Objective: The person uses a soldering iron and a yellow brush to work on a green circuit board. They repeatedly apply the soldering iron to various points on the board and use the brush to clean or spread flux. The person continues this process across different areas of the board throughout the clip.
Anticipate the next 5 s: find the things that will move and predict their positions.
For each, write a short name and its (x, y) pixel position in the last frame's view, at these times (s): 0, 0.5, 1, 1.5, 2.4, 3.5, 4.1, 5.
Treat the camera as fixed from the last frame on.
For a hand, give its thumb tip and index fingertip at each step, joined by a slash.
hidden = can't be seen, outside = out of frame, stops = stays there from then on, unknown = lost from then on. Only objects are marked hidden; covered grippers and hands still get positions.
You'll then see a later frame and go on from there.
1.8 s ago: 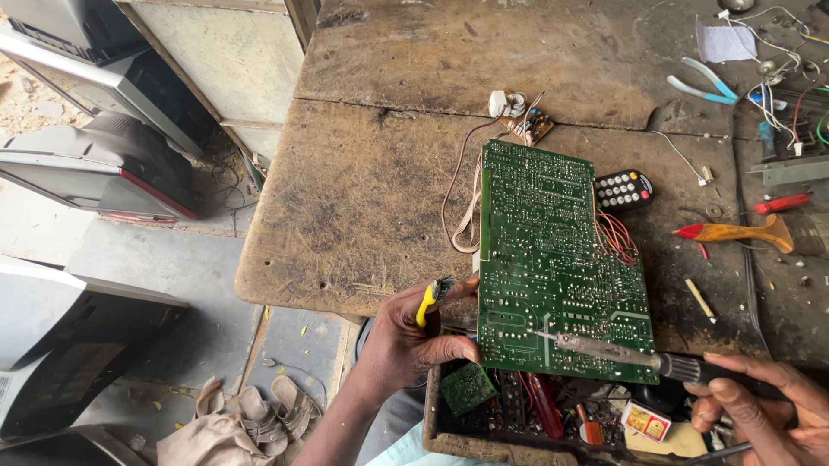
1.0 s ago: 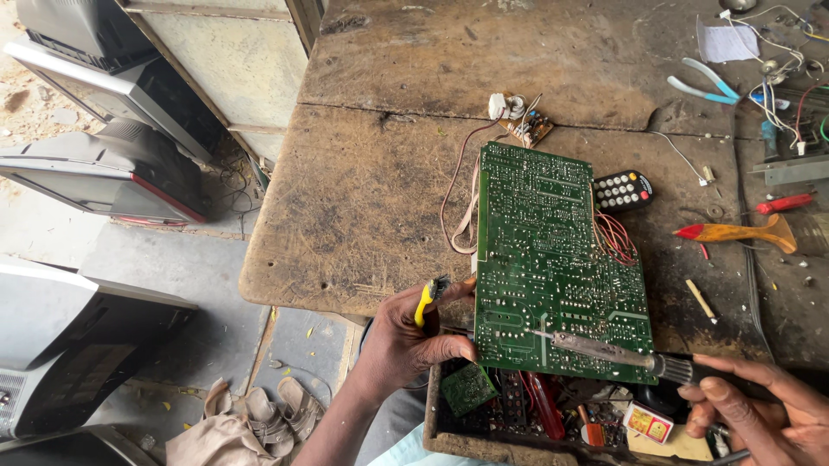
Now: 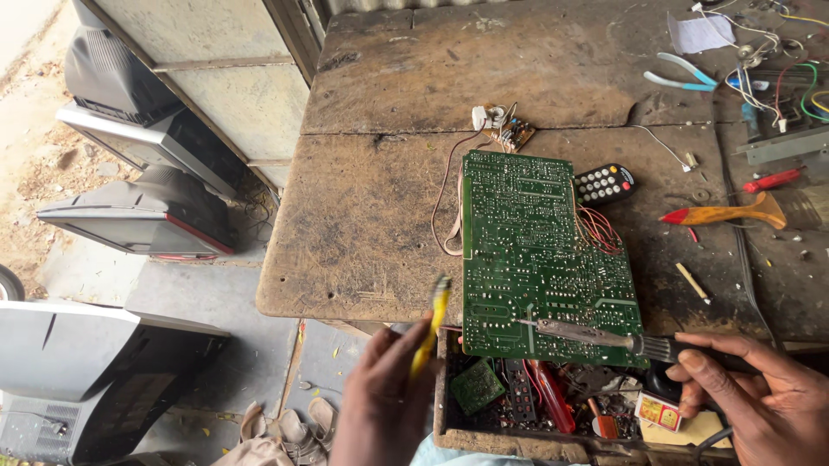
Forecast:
green circuit board: (539, 259) (539, 259) (539, 259) (539, 259) (532, 266) (524, 275) (534, 288) (540, 242)
soldering iron: (637, 344) (633, 347) (635, 348) (755, 335) hidden outside outside hidden
yellow toothbrush: (431, 330) (476, 323) (502, 327) (491, 324) (443, 322) (443, 318) (443, 304) (456, 130)
left hand: (436, 363)/(431, 319) (490, 379)/(459, 319) (500, 394)/(489, 334) (490, 400)/(479, 338) (464, 352)/(454, 324) (454, 355)/(453, 329) (444, 332)/(437, 305) (459, 163)/(463, 152)
right hand: (693, 364)/(685, 337) (693, 362)/(682, 340) (699, 370)/(689, 348) (811, 370)/(770, 367) outside (819, 309)/outside (610, 288)/(629, 258) (548, 322)/(595, 287)

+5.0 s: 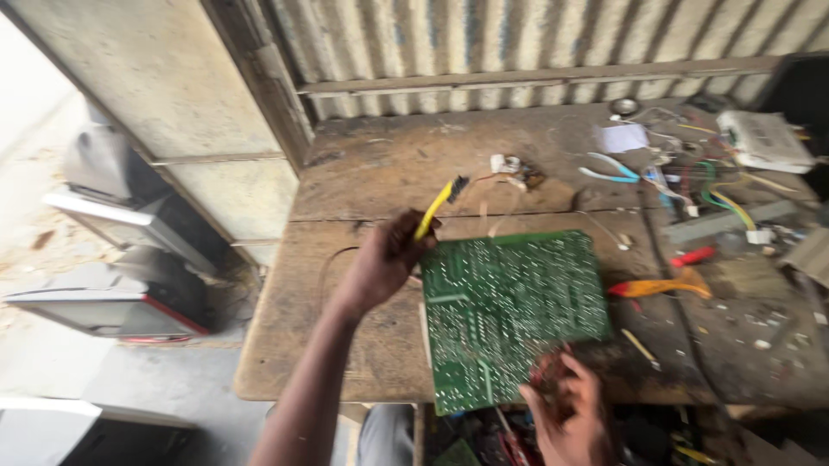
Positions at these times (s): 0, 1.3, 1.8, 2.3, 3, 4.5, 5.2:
soldering iron: hidden hidden hidden (712, 351) (552, 296) (531, 267) (529, 275)
yellow toothbrush: (434, 212) (358, 289) (364, 312) (380, 290) (387, 288) (397, 290) (401, 299)
left hand: (437, 240)/(440, 231) (364, 295)/(371, 293) (366, 302)/(375, 293) (404, 308)/(401, 276) (406, 313)/(402, 276) (412, 312)/(409, 276) (405, 333)/(392, 290)

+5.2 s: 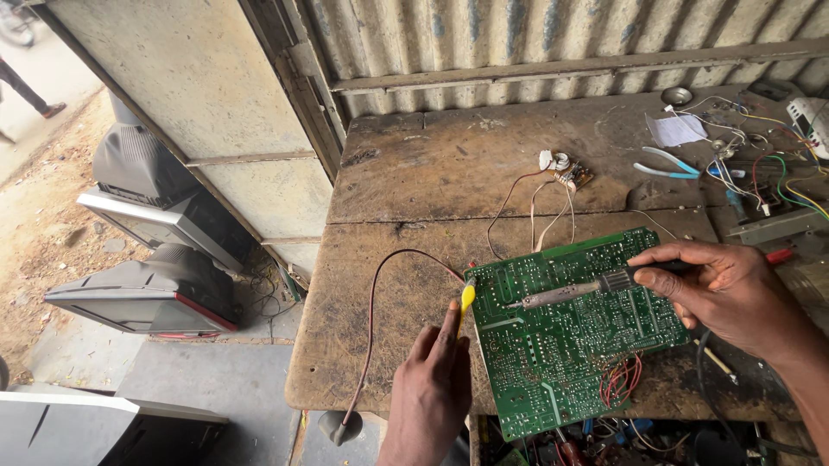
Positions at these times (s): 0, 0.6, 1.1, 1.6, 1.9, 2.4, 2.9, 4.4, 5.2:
soldering iron: (604, 283) (606, 285) (604, 289) (697, 282) (645, 303) (611, 296) (598, 270) (605, 310) (604, 319)
yellow toothbrush: (464, 311) (492, 300) (501, 310) (515, 316) (491, 339) (435, 296) (443, 297) (444, 301) (469, 305)
left hand: (469, 347)/(455, 301) (459, 355)/(478, 304) (471, 368)/(489, 314) (473, 398)/(498, 362) (469, 384)/(481, 359) (467, 336)/(441, 282) (474, 340)/(457, 282) (475, 342)/(457, 287) (478, 348)/(461, 306)
right hand: (642, 280)/(633, 269) (643, 284)/(638, 273) (646, 291)/(640, 279) (782, 288)/(766, 277) (711, 306)/(697, 287) (667, 293)/(652, 277) (642, 260)/(630, 249) (649, 318)/(641, 293) (646, 330)/(642, 310)

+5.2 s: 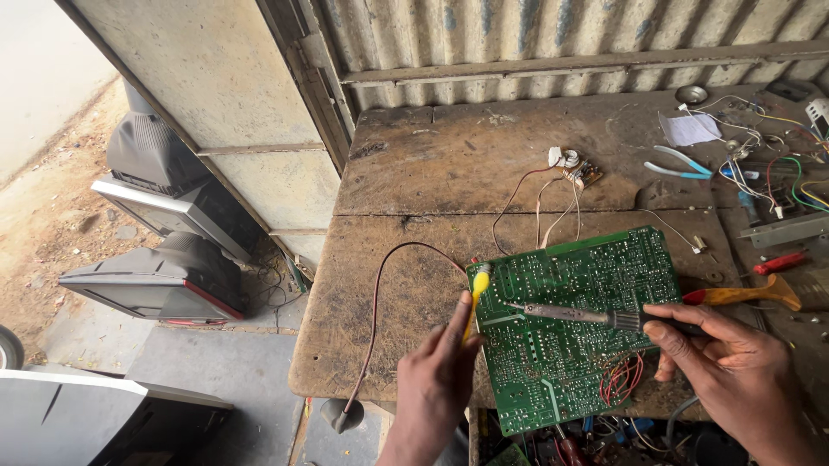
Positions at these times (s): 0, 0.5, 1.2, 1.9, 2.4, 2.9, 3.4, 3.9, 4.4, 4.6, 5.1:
soldering iron: (611, 318) (611, 324) (653, 332) (628, 333) (628, 329) (629, 310) (632, 317) (613, 319) (613, 318) (622, 326) (628, 329)
yellow toothbrush: (475, 300) (503, 309) (537, 364) (451, 283) (458, 284) stops
left hand: (483, 343)/(467, 302) (473, 372)/(487, 314) (490, 384)/(503, 370) (478, 321)/(466, 276) (480, 322)/(473, 284) (481, 323)/(476, 283) (481, 323)/(474, 279) stops
right hand: (655, 331)/(651, 311) (662, 342)/(657, 319) (719, 356)/(709, 332) (684, 350)/(675, 329) (682, 345)/(675, 323) (682, 322)/(670, 297) (680, 328)/(673, 306) (653, 332)/(645, 311) (661, 329)/(651, 308) (672, 339)/(663, 317) (684, 348)/(673, 327)

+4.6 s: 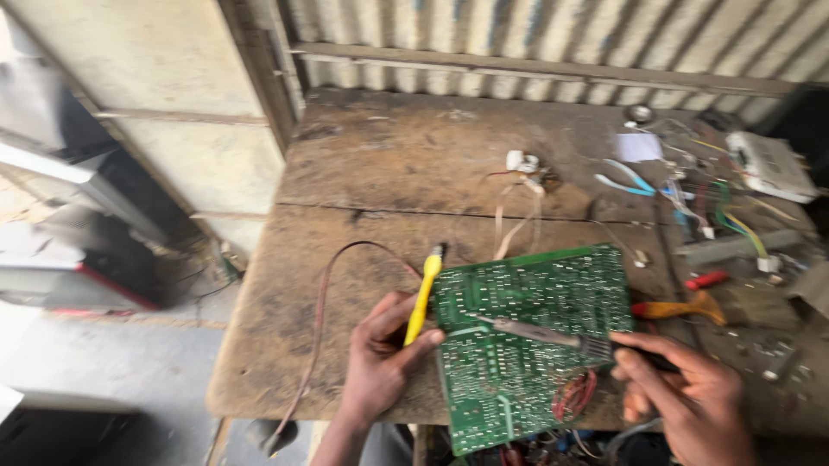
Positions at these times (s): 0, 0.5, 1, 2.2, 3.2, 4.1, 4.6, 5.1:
soldering iron: (580, 344) (584, 346) (586, 343) (582, 341) (580, 344) (603, 353) (584, 344) (582, 304)
yellow toothbrush: (424, 295) (423, 296) (425, 296) (449, 325) (476, 328) (484, 361) (411, 305) (412, 301)
left hand: (441, 336)/(436, 297) (441, 338)/(436, 295) (443, 338)/(437, 293) (449, 373)/(436, 327) (452, 391)/(462, 333) (457, 396)/(470, 373) (439, 353)/(412, 294) (441, 351)/(421, 293)
right hand: (628, 361)/(620, 337) (635, 368)/(626, 346) (631, 361)/(630, 334) (620, 359)/(616, 336) (620, 364)/(615, 340) (657, 377)/(649, 353) (635, 361)/(627, 340) (634, 307)/(620, 292)

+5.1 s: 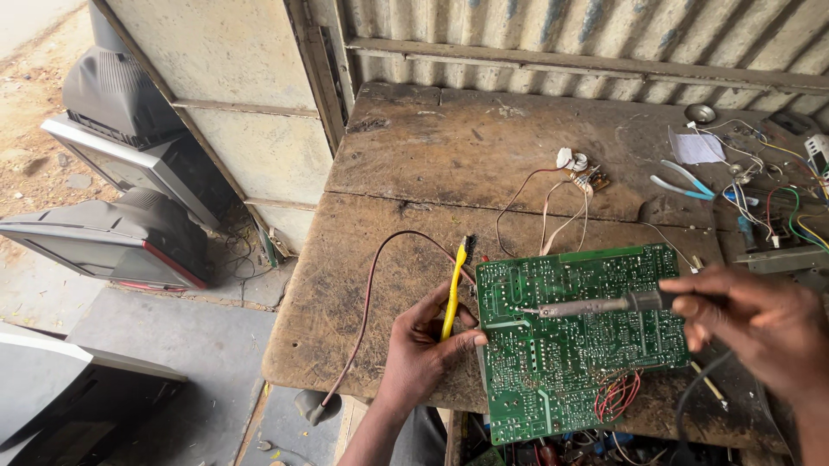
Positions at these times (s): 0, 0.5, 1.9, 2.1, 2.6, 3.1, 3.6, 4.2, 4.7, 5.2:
soldering iron: (630, 302) (611, 262) (623, 293) (627, 317) (613, 372) (592, 387) (574, 397) (573, 394) (576, 385) (576, 382)
yellow toothbrush: (455, 287) (459, 286) (460, 287) (461, 288) (461, 290) (461, 291) (460, 291) (459, 293) (463, 303) (516, 304)
left hand: (482, 337)/(463, 280) (484, 336)/(470, 280) (485, 338)/(471, 282) (485, 338)/(472, 283) (487, 338)/(474, 282) (487, 338)/(473, 283) (488, 339)/(473, 283) (485, 340)/(472, 288) (468, 333)/(454, 291) (492, 362)/(501, 314)
right hand: (686, 307)/(671, 291) (656, 250)/(638, 238) (674, 296)/(663, 282) (678, 328)/(670, 308) (653, 406)/(654, 377) (623, 422)/(627, 399) (603, 415)/(580, 416) (591, 424)/(600, 404) (599, 420)/(605, 397) (599, 418)/(603, 397)

